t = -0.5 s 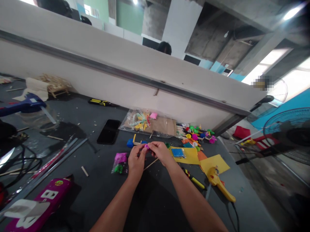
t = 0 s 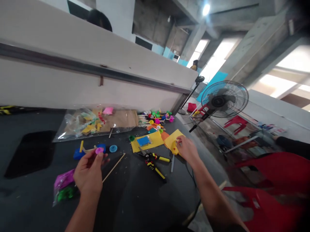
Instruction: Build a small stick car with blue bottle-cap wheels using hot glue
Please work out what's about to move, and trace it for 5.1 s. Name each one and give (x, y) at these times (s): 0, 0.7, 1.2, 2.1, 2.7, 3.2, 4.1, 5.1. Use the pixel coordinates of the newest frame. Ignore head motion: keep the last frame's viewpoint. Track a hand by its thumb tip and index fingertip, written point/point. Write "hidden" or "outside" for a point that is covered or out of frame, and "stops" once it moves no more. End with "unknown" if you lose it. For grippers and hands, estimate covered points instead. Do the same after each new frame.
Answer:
small pink plastic cap: (99, 151) (103, 153) (110, 154) (146, 154) (188, 114) (169, 142) (139, 150) (137, 153)
yellow hot glue gun: (175, 147) (187, 143) (165, 149) (172, 153) (217, 155) (211, 153) (160, 140) (153, 146)
yellow paper sheet: (174, 139) (172, 135) (160, 131) (154, 145) (193, 116) (179, 143) (177, 144) (177, 144)
left hand: (103, 151)/(97, 148) (107, 155)/(103, 151) (110, 156)/(111, 153) (148, 154)/(148, 153) (190, 114)/(187, 114) (172, 143)/(170, 142) (139, 148)/(138, 149) (137, 149)/(138, 154)
right hand: (178, 144)/(176, 141) (182, 149)/(182, 145) (159, 146)/(157, 145) (168, 159)/(169, 153) (205, 155)/(206, 153) (200, 155)/(199, 152) (140, 154)/(145, 142) (137, 156)/(140, 149)

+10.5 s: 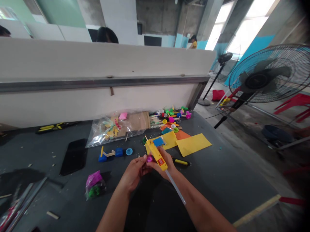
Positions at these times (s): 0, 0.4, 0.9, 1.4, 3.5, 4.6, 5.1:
small pink plastic cap: (150, 159) (149, 159) (149, 160) (142, 156) (130, 152) stops
yellow hot glue gun: (157, 156) (157, 155) (157, 156) (159, 155) (151, 161) stops
left hand: (148, 155)/(152, 160) (148, 156)/(151, 160) (148, 156)/(150, 159) (141, 155)/(144, 155) (132, 153)/(129, 149) stops
right hand: (148, 165)/(152, 154) (148, 164)/(153, 154) (146, 166)/(152, 155) (148, 161)/(152, 154) (139, 171)/(147, 171) stops

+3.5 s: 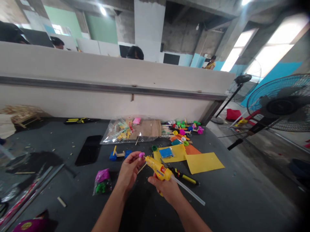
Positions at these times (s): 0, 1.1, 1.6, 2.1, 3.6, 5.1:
small pink plastic cap: (141, 155) (142, 156) (141, 155) (141, 155) (143, 155) (135, 154)
yellow hot glue gun: (159, 169) (160, 169) (159, 169) (160, 169) (162, 168) (213, 153)
left hand: (143, 157)/(140, 153) (143, 157)/(141, 154) (142, 156)/(140, 154) (142, 156)/(140, 154) (143, 157)/(141, 154) (135, 155)/(137, 153)
right hand: (148, 176)/(154, 179) (149, 177)/(156, 179) (148, 178)/(155, 179) (148, 178)/(156, 179) (151, 174)/(157, 177) (217, 155)/(204, 156)

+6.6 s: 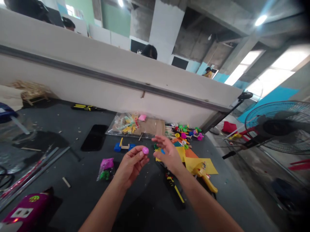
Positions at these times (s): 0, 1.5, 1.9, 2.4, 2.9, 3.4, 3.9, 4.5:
small pink plastic cap: (145, 151) (128, 145) stops
left hand: (145, 152)/(144, 149) (131, 157)/(131, 149) stops
right hand: (155, 152)/(157, 137) (129, 146)/(127, 145) (128, 146)/(127, 146) (129, 147)/(127, 146) (128, 147)/(127, 146) (132, 150)/(126, 142) stops

